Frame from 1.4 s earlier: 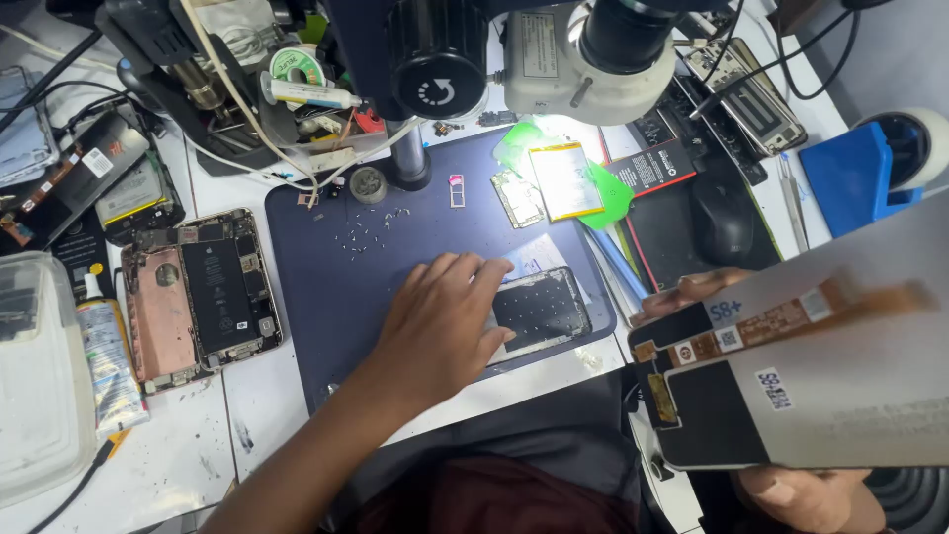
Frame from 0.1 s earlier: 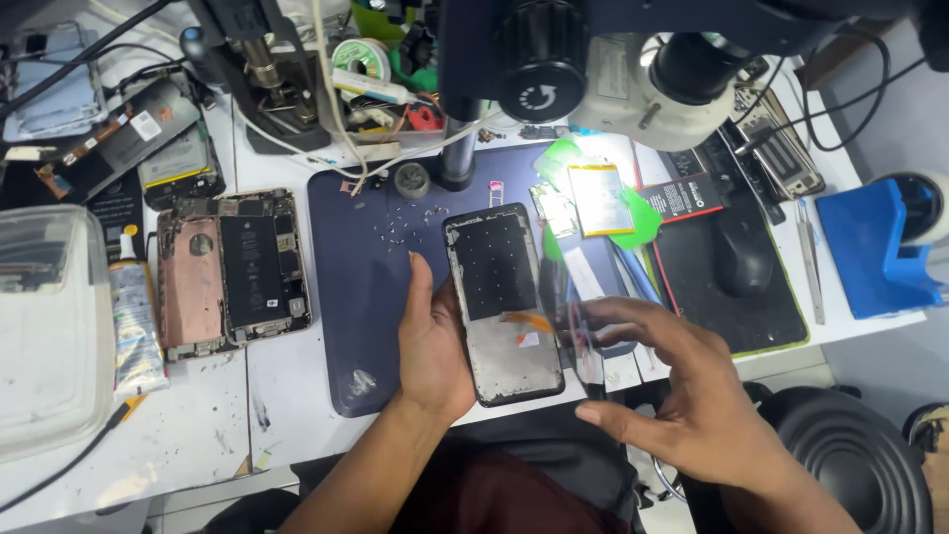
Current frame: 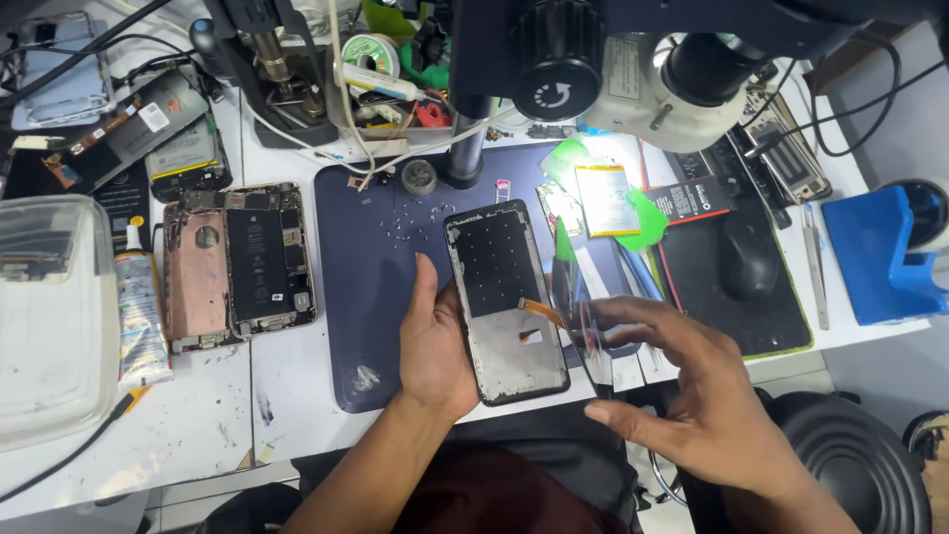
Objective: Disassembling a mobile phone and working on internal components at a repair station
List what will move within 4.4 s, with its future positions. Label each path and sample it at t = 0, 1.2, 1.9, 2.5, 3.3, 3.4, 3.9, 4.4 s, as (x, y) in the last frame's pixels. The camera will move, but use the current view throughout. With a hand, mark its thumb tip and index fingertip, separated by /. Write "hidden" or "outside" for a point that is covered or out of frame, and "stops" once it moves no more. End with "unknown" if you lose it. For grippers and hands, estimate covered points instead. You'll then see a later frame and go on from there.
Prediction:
replacement LCD screen with printed film: (578, 309) (543, 294) (530, 292) (509, 301) (499, 291) stops
left hand: (423, 259)/(496, 254) (496, 315)/(503, 249) (509, 319)/(507, 257) (479, 320)/(502, 244) (495, 256)/(496, 248) (494, 258)/(495, 249) (486, 248)/(484, 261) (480, 244)/(480, 261)
right hand: (590, 411)/(601, 313) (548, 384)/(551, 290) (534, 378)/(541, 288) (561, 346)/(546, 292) (525, 340)/(511, 327) (526, 342)/(511, 329) (522, 339)/(510, 321) (527, 346)/(515, 333)

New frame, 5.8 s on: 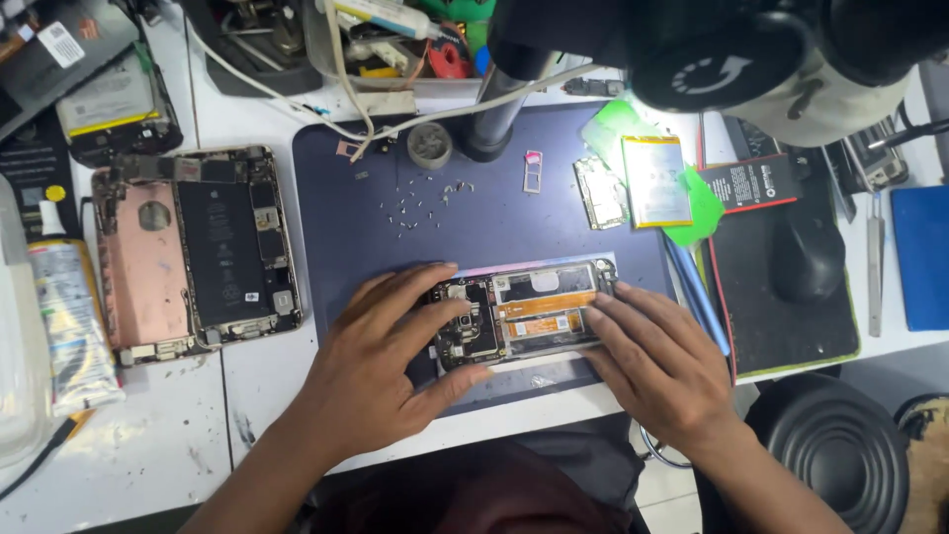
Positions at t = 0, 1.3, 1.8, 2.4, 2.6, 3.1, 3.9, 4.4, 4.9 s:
white battery with yellow edges: (657, 181) (657, 181) (657, 181) (657, 181) (657, 181) (697, 163) (706, 176) (569, 313) (559, 313)
green plastic card: (654, 174) (654, 174) (654, 174) (654, 174) (654, 174) (659, 143) (652, 171) (666, 176) (666, 176)
left hand: (488, 371)/(465, 305) (476, 357)/(472, 334) stops
right hand: (581, 346)/(588, 315) (507, 343)/(497, 330) (504, 386)/(498, 356) (517, 403)/(495, 348) (617, 263)/(645, 224) (660, 196)/(728, 137) (675, 212)/(718, 153) (577, 355)/(548, 289) (571, 355)/(535, 304)

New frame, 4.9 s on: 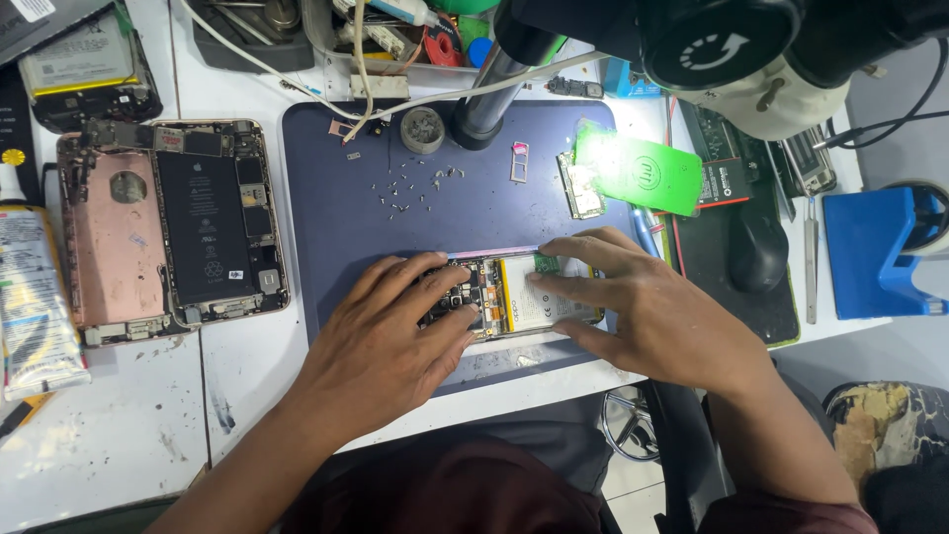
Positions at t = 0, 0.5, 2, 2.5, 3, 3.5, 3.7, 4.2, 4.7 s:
left hand: (470, 337)/(466, 312) (468, 335)/(467, 312) (470, 333)/(462, 313) (470, 335)/(464, 312) (465, 334)/(468, 308) (473, 341)/(471, 313) (483, 354)/(475, 309) (486, 369)/(478, 314) (491, 371)/(486, 308)
right hand: (558, 330)/(526, 281) (552, 327)/(523, 283) (486, 345)/(482, 276) (500, 371)/(493, 282) (542, 354)/(547, 270) (540, 357)/(553, 271) (554, 355)/(560, 271) (536, 369)/(541, 302) (659, 244)/(687, 213)

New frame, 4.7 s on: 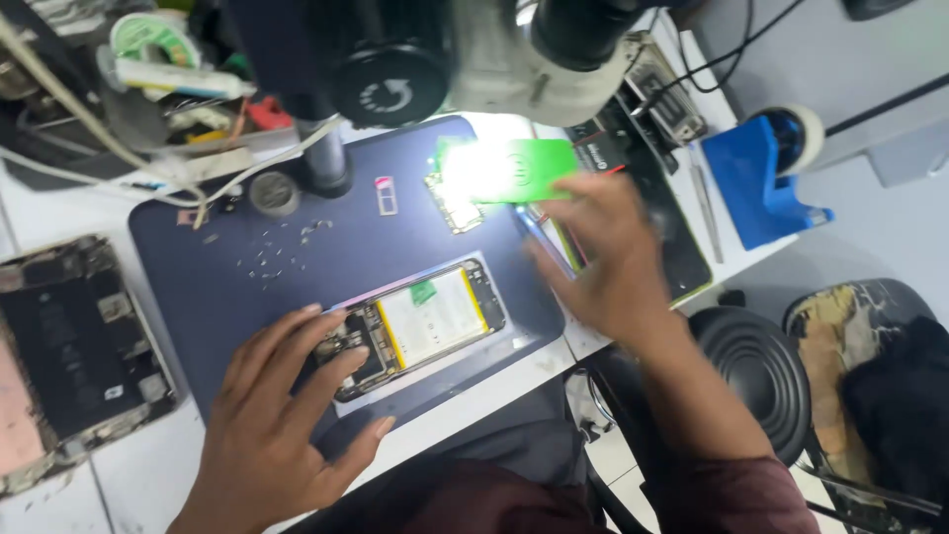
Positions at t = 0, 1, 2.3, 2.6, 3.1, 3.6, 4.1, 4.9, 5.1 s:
gold phone back cover: (666, 96) (690, 151) (375, 304) (379, 297) stops
left hand: (385, 413)/(361, 355) (381, 395)/(349, 349) (329, 298)/(316, 254) (339, 305)/(296, 236) (343, 317)/(287, 235) (346, 315)/(292, 235) (345, 314)/(296, 231) stops
right hand: (529, 241)/(540, 207) (712, 205)/(710, 210) (416, 315)/(415, 295) (406, 312)/(404, 300) (404, 299)/(405, 298) (405, 299)/(413, 300) (383, 337)/(395, 352) (400, 338)/(400, 348) (409, 341)/(395, 347)

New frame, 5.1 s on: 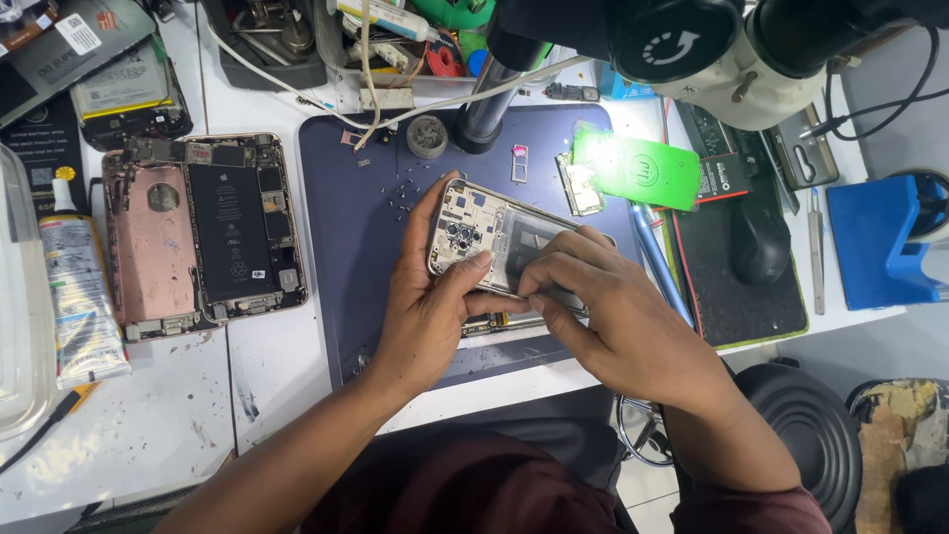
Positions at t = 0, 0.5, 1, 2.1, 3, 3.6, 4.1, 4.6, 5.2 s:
right hand: (542, 299)/(527, 302) (540, 306)/(525, 300) (538, 259)/(551, 247) (563, 251)/(564, 242) (522, 275)/(527, 286) (515, 288)/(510, 290) (508, 302)/(512, 293) (493, 301)/(513, 292) (507, 313)/(501, 288)

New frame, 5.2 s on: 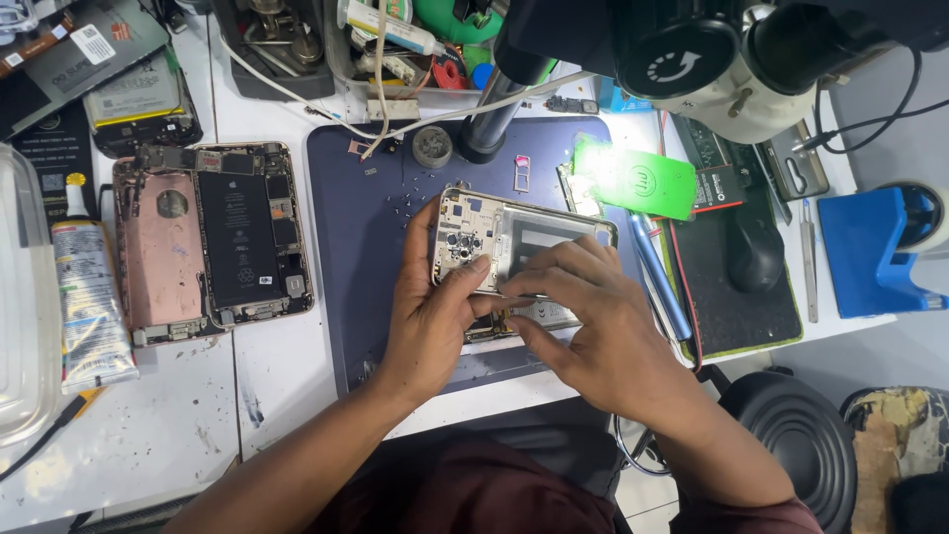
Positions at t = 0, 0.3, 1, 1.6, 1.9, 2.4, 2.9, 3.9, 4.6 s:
replacement LCD screen with printed film: hidden hidden hidden hidden hidden hidden (646, 254) (524, 289) (513, 295)
black phone chassis with circuit board: (513, 319) (513, 319) (513, 319) (513, 319) (528, 306) (552, 285) (667, 270) (538, 304) (530, 308)
white battery with yellow edges: (546, 313) (546, 313) (546, 313) (546, 313) (548, 300) (578, 279) hidden hidden hidden
gold phone back cover: (525, 246) (523, 246) (521, 245) (460, 202) (432, 201) (391, 209) (481, 264) (516, 295) (510, 303)
left hand: (482, 261)/(455, 198) (480, 260)/(453, 195) (475, 257)/(449, 195) (399, 222)/(355, 158) (355, 234)/(295, 173) (286, 224)/(264, 182) (388, 251)/(416, 229) (427, 267)/(466, 230) (476, 280)/(477, 266)
right hand: (509, 318)/(504, 293) (508, 321)/(503, 288) (512, 322)/(509, 287) (529, 342)/(513, 291) (528, 334)/(518, 300) (552, 283)/(548, 271) (679, 271)/(685, 228) (531, 281)/(513, 241) (515, 306)/(515, 231)

